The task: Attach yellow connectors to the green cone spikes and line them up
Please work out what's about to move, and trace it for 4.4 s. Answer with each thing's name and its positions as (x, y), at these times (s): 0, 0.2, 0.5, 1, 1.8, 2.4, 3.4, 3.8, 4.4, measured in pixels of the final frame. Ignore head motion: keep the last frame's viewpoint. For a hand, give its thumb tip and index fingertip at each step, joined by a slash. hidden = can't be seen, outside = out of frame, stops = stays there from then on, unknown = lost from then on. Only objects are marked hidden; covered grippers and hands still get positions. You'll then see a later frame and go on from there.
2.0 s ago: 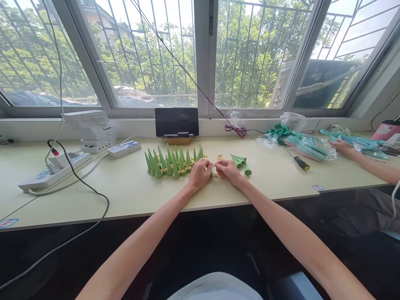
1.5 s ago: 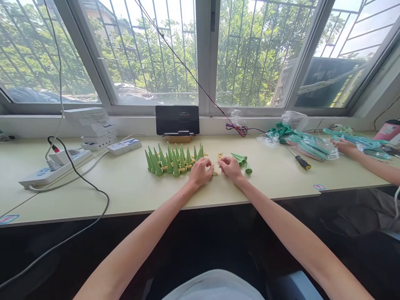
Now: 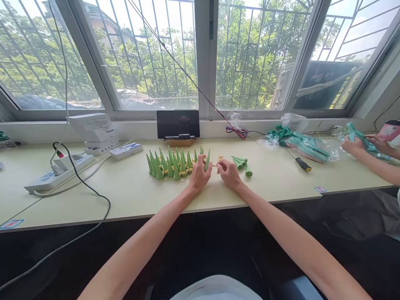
left hand: (211, 163)/(208, 158) (212, 163)/(208, 158) (212, 164)/(209, 158) (214, 167)/(210, 158) (213, 168)/(210, 158) stops

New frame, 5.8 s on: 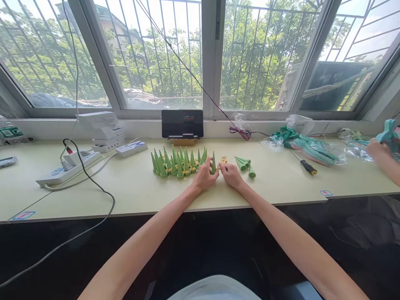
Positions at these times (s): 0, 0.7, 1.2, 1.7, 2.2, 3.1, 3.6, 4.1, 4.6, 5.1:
left hand: (218, 171)/(215, 161) (217, 169)/(213, 160) (218, 169)/(215, 163) (220, 169)/(218, 167) stops
right hand: (219, 163)/(226, 174) (219, 166)/(219, 168) (219, 166)/(221, 170) (220, 165)/(223, 173) (220, 164)/(226, 173) (220, 166)/(220, 167) (219, 167)/(220, 169) (219, 168)/(220, 170) (220, 167)/(222, 173) (219, 165)/(224, 174)

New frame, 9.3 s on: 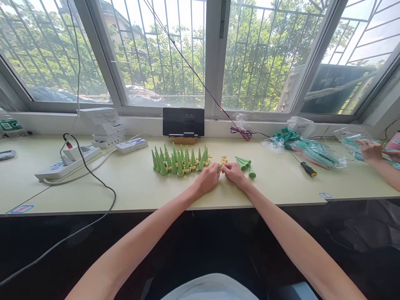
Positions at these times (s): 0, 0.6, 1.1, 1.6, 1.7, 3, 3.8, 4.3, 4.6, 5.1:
green cone spike: (219, 168) (215, 165) (210, 165) (210, 163) hidden hidden hidden hidden hidden hidden
left hand: (219, 171)/(220, 173) (220, 168)/(219, 168) (215, 165)/(215, 162) (212, 164)/(212, 158) (214, 166)/(215, 162) (213, 173)/(216, 174) stops
right hand: (221, 167)/(224, 173) (219, 164)/(224, 172) (219, 163)/(222, 173) (217, 170)/(220, 177) (217, 171)/(220, 179) (176, 149)/(175, 150) (182, 149)/(178, 153) stops

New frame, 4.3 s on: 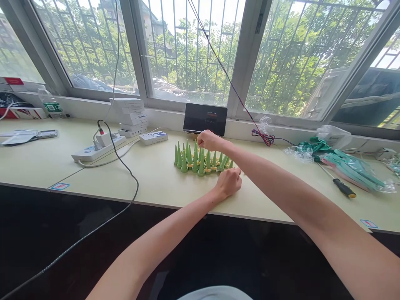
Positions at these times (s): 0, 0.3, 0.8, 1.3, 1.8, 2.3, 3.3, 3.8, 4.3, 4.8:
green cone spike: (196, 151) hidden hidden hidden (202, 152) (202, 151) (201, 148) (200, 143) (200, 148) (202, 150)
left hand: (237, 178)/(239, 180) (237, 178)/(239, 180) (237, 178)/(239, 180) (237, 178)/(239, 180) (237, 178)/(239, 179) (237, 178)/(240, 179) (241, 177)/(243, 178) (217, 152)/(218, 153) (197, 141)/(195, 142) (198, 144)/(196, 146)
right hand: (205, 146)/(201, 149) (208, 147)/(203, 151) (206, 146)/(202, 151) (206, 145)/(202, 149) (205, 141)/(202, 146) (205, 139)/(203, 143) (204, 135)/(203, 139) (203, 135)/(201, 138) (205, 137)/(204, 141) (208, 140)/(206, 144)

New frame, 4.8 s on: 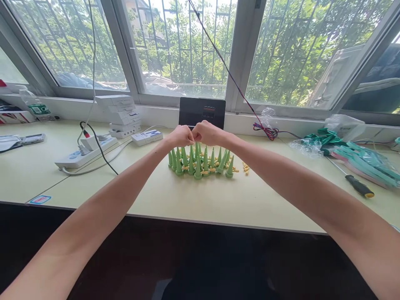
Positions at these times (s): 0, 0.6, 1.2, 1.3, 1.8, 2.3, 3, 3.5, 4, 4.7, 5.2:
green cone spike: (197, 151) (192, 153) (191, 151) (191, 149) (187, 138) (182, 123) (206, 156) (220, 175) (238, 175) (243, 175) (243, 174)
left hand: (193, 144)/(191, 147) (191, 143)/(190, 146) (188, 138)/(191, 140) (189, 136)/(190, 138) (187, 124)/(186, 126) (180, 100)/(175, 105) (223, 172)/(220, 179) (223, 185)/(219, 187) (243, 180)/(240, 177) (248, 180)/(247, 167) (248, 176)/(244, 174)
right hand: (203, 140)/(201, 144) (202, 140)/(200, 146) (201, 141)/(199, 147) (201, 142)/(199, 148) (198, 147)/(197, 152) (200, 139)/(201, 143) (243, 155)/(243, 158) (248, 162)/(247, 165) (252, 165)/(248, 164) (251, 172)/(249, 172) (252, 170)/(250, 170)

